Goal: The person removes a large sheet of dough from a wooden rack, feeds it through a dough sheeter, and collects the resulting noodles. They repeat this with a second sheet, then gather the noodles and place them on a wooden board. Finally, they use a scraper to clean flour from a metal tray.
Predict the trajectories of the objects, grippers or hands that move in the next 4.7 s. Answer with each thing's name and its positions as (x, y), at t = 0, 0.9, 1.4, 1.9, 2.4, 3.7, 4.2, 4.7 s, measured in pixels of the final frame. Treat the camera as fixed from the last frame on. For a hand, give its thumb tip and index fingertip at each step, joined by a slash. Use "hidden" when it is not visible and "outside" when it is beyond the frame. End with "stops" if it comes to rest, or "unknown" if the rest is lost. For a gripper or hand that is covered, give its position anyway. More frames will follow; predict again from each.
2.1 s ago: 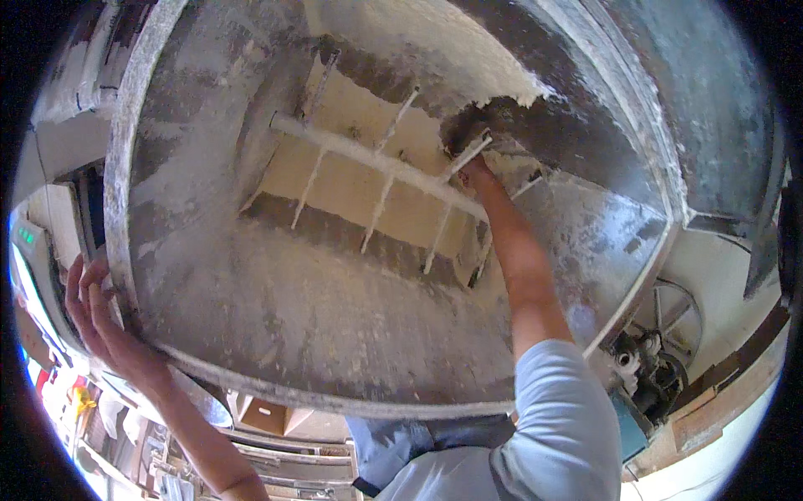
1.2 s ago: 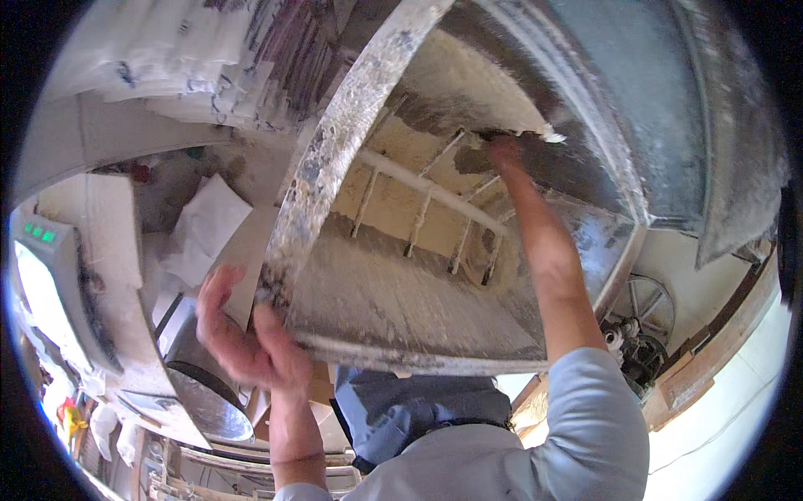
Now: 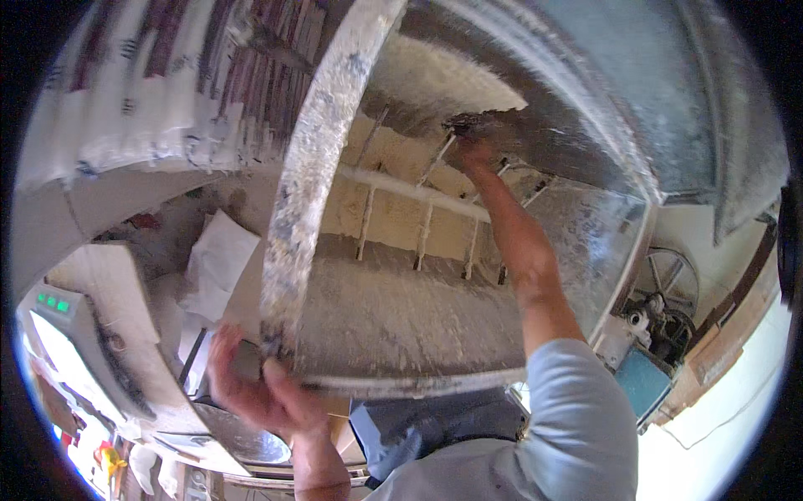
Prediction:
small metal scraper: (462, 132) (485, 134) (446, 121) (501, 134) (476, 141) (474, 84) (417, 124) (391, 92)
left hand: (263, 363)/(217, 344) (268, 346)/(230, 329) (267, 355)/(223, 337) (277, 346)/(236, 323) (283, 348)/(238, 327) (281, 346)/(241, 324) (280, 351)/(236, 334) (278, 349)/(233, 330)
right hand: (461, 143)/(464, 137) (492, 146)/(493, 140) (447, 129)/(450, 125) (495, 164)/(500, 148) (473, 157)/(479, 140) (467, 98)/(473, 82) (416, 135)/(419, 125) (390, 94)/(396, 98)

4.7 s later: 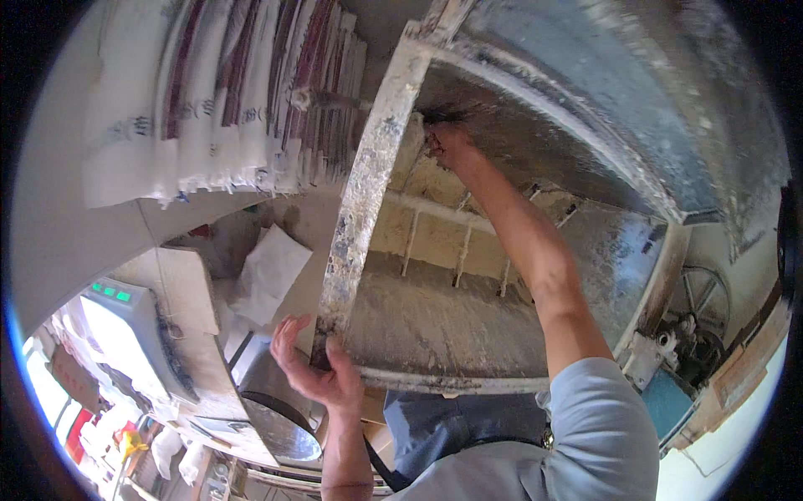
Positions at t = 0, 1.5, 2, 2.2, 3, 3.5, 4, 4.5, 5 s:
small metal scraper: (430, 124) (507, 180) (419, 136) (448, 151) (424, 120) (471, 160) (578, 363) (375, 330) (404, 357)
left hand: (328, 341)/(293, 323) (327, 332)/(295, 315) (324, 341)/(284, 327) (328, 336)/(293, 320) (326, 336)/(292, 322) (314, 329)/(287, 307) (297, 315)/(275, 300) (302, 321)/(278, 300) (303, 322)/(277, 301)
right hand: (430, 126)/(436, 130) (518, 197)/(515, 180) (416, 142)/(418, 144) (450, 156)/(449, 163) (433, 140)/(435, 136) (486, 181)/(488, 179) (598, 367)/(578, 358) (407, 336)/(381, 324) (400, 329)/(416, 356)

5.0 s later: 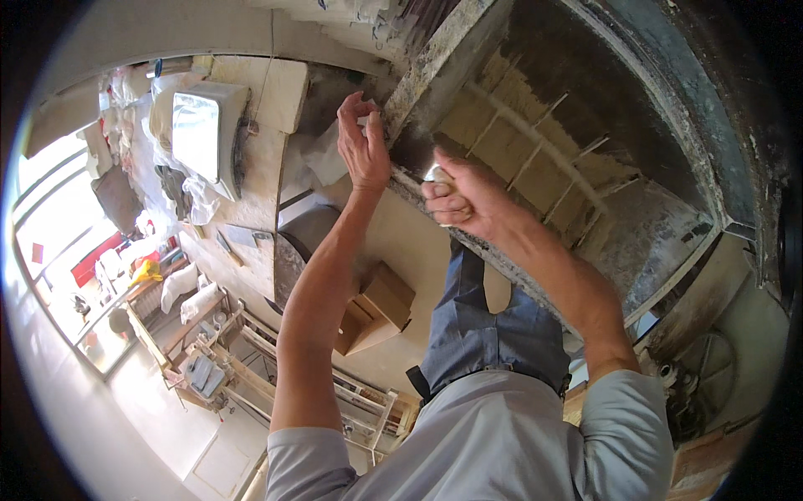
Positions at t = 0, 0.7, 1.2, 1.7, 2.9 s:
small metal scraper: (437, 173) (475, 66) (498, 35) (467, 98) (516, 11)
left hand: (372, 114)/(359, 95) (375, 116)/(364, 95) (377, 119)/(360, 97) (391, 119)/(369, 89) (366, 91)/(364, 93)
right hand: (443, 148)/(446, 176) (469, 75)/(473, 64) (504, 40)/(493, 46) (469, 110)/(471, 94) (516, 26)/(506, 17)

